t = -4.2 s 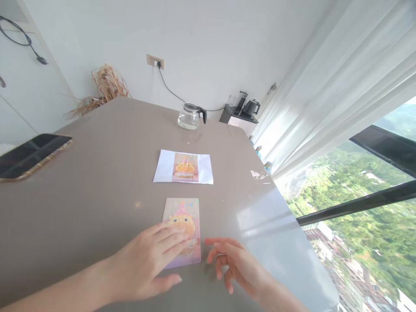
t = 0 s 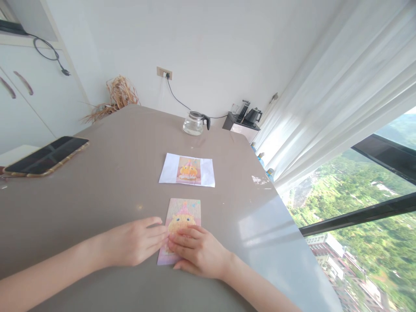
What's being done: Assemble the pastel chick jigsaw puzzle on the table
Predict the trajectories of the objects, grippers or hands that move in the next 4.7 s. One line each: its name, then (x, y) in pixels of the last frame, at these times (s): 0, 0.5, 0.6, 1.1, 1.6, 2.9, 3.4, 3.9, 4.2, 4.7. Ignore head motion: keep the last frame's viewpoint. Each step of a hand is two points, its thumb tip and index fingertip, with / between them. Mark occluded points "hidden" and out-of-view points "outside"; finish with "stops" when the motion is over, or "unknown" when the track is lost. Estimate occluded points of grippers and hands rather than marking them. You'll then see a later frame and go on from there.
small pink jigsaw piece: hidden hidden hidden hidden hidden (207, 242) (208, 242) (173, 237) (170, 239) (169, 242)
small pink jigsaw piece: hidden (164, 244) (164, 244) (164, 244) (164, 244) (140, 258) hidden hidden hidden hidden
right hand: (172, 272)/(168, 246) (172, 273)/(168, 246) (172, 274)/(168, 246) (171, 274)/(166, 251) (171, 274)/(166, 252) (196, 232)/(189, 226) (213, 245)/(208, 242) (173, 237)/(173, 237) (172, 241)/(173, 244) (177, 242)/(173, 246)

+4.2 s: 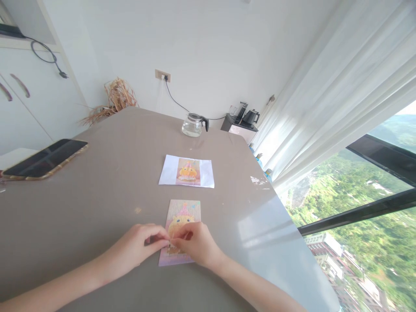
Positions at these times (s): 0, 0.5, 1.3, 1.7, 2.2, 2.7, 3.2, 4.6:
small pink jigsaw piece: hidden hidden hidden hidden (134, 264) (134, 264) hidden (141, 259)
left hand: (168, 239)/(169, 247) (166, 239)/(168, 248) (164, 239)/(174, 230) (166, 236)/(177, 227) (166, 235)/(176, 228) (166, 236)/(176, 228) (165, 243)/(175, 240) (131, 264)/(130, 266)
right hand: (173, 242)/(174, 245) (177, 243)/(174, 247) (178, 243)/(174, 244) (177, 243)/(174, 241) (175, 244)/(176, 244) (176, 243)/(177, 244) (176, 243)/(173, 244) (193, 242)/(191, 244)

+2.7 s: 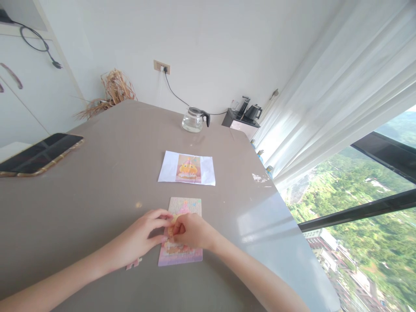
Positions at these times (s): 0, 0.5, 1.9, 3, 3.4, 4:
small pink jigsaw piece: (133, 263) hidden (140, 259) (199, 228) (204, 231) (201, 234)
left hand: (166, 234)/(176, 226) (164, 242)/(175, 239) (130, 263)/(129, 265) (198, 223)/(193, 226) (200, 223)/(195, 225) (185, 295)/(198, 255)
right hand: (176, 242)/(177, 243) (176, 242)/(173, 242) (193, 241)/(192, 244) (196, 230)/(191, 230) (202, 234)/(200, 232) (206, 239)/(195, 243)

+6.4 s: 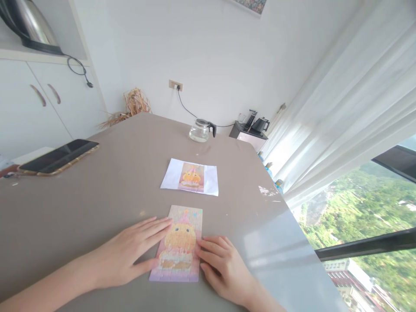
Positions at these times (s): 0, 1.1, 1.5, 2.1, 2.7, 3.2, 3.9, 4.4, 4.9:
left hand: (157, 256)/(173, 227) (155, 266)/(168, 225) (156, 272)/(170, 226) (156, 269)/(171, 229) (156, 271)/(173, 237) (156, 270)/(173, 236) (158, 276)/(175, 213) (159, 272)/(176, 216) unknown
right hand: (206, 264)/(194, 253) (195, 279)/(202, 232) (187, 289)/(188, 249) (187, 290)/(187, 249) (186, 287)/(182, 248) (186, 295)/(181, 253) (189, 276)/(195, 216) (187, 276)/(191, 220) (195, 259)/(195, 216)

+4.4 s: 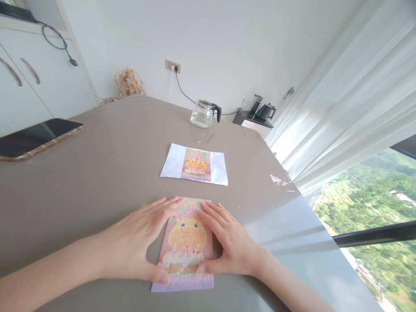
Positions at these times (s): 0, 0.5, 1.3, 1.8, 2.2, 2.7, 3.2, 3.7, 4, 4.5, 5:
right hand: (197, 278)/(198, 212) (207, 260)/(204, 207) (226, 212)/(218, 204) stops

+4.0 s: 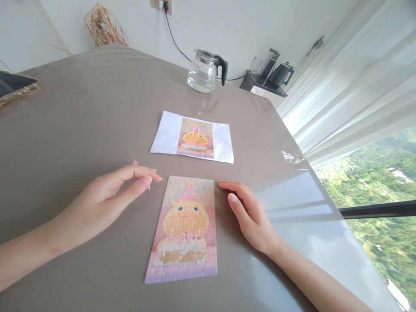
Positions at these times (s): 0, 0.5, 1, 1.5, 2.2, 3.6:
right hand: (231, 195)/(220, 189) (230, 195)/(219, 189) (230, 195)/(219, 188) (227, 198)/(221, 201) (229, 197)/(224, 206) (218, 202)/(212, 188)

